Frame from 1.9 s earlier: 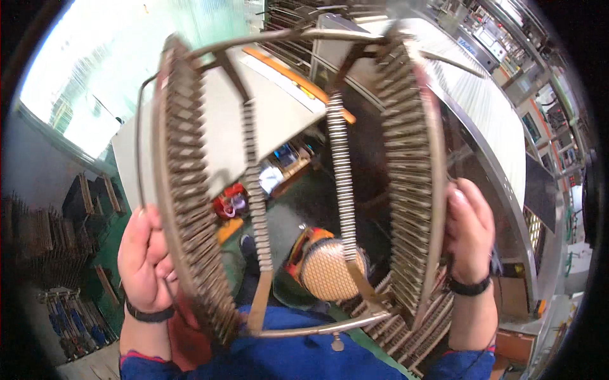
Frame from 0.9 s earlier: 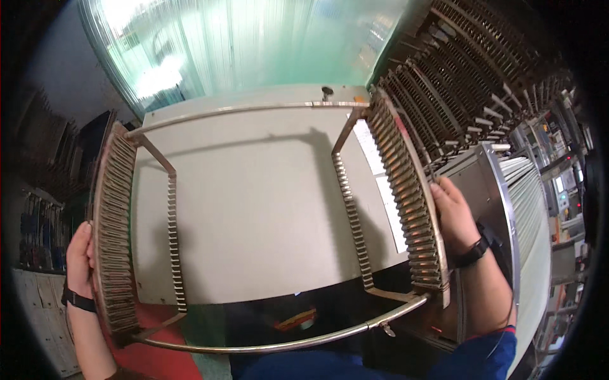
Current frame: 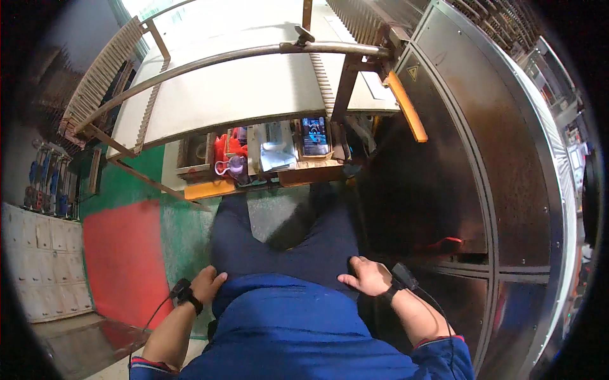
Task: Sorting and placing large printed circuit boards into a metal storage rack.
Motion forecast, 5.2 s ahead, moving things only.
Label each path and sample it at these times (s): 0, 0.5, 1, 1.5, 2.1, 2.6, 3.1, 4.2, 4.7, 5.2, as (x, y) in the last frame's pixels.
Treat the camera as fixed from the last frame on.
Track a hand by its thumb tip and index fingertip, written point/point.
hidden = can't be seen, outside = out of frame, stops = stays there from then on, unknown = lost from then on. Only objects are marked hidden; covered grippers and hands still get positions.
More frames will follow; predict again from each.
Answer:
slotted metal rack with thumb screws: (238, 66) (238, 66) (238, 66) (238, 66) (238, 66) (238, 66) (238, 66) (323, 16) (315, 18) (306, 20)
red and orange stool with round woven cushion: (274, 285) (274, 285) (297, 249) (291, 255) (288, 268) (284, 250) (297, 250) hidden hidden hidden
left hand: (223, 278)/(212, 281) (220, 299)/(213, 300) (287, 262)/(285, 262) (277, 287)/(280, 286) (287, 293)/(288, 290) (283, 288)/(283, 289) (284, 275)/(285, 268) (226, 65)/(216, 65) unknown
right hand: (342, 278)/(353, 272) (353, 292)/(358, 288) unknown

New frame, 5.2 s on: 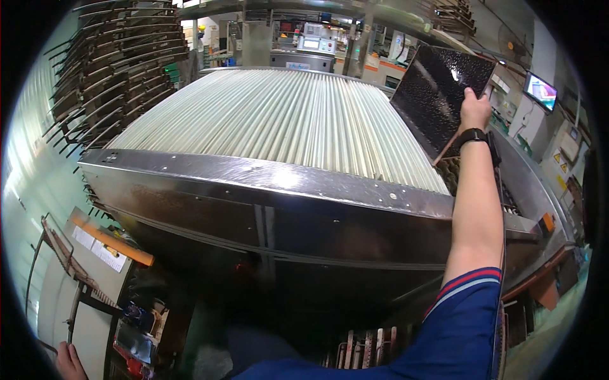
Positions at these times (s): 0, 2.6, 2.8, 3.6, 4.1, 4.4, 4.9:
slotted metal rack with thumb screws: (59, 280) (71, 339) (72, 337) (85, 342) (82, 340) (80, 339) (84, 348)
right hand: (461, 88)/(467, 94) (78, 347)/(78, 335) (83, 322)/(79, 318) (62, 206)/(66, 202) (56, 216)/(59, 212) (47, 203)/(57, 197) (27, 233)/(30, 225)

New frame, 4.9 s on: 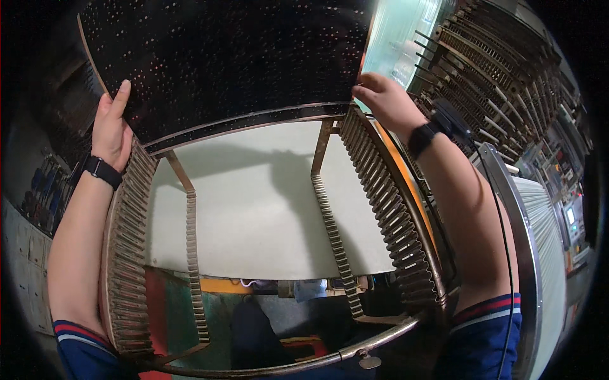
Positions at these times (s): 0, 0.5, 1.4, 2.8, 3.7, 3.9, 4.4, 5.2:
slotted metal rack with thumb screws: (266, 242) (266, 242) (266, 242) (266, 242) (263, 256) (262, 259) (265, 233) (243, 194)
pair of large black circuit boards: (233, 57) (228, 58) (238, 63) (247, 69) (243, 138) (228, 151) hidden (217, 127)
left hand: (124, 80)/(129, 77) (112, 74)/(116, 72) (118, 74)/(124, 71) outside (150, 153)/(135, 133) (133, 135)/(124, 125) (71, 130)/(61, 107) (86, 187)/(55, 166)
right hand: (353, 89)/(356, 83) (359, 72)/(356, 70) (365, 89)/(363, 86) outside (383, 120)/(377, 126) (383, 113)/(381, 120) (441, 134)/(456, 107) (443, 165)/(465, 132)

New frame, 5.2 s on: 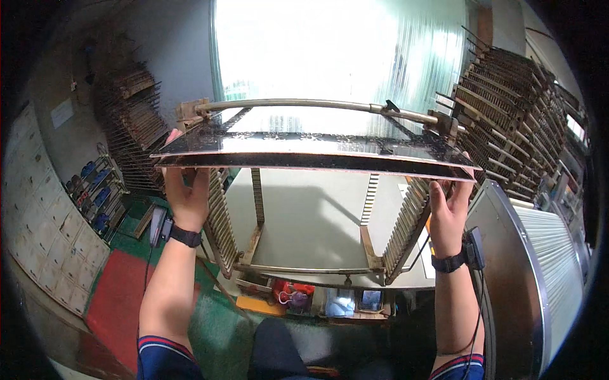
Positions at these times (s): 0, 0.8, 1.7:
right hand: (434, 182)/(449, 160) (435, 179)/(448, 154) (467, 176)/(464, 158)

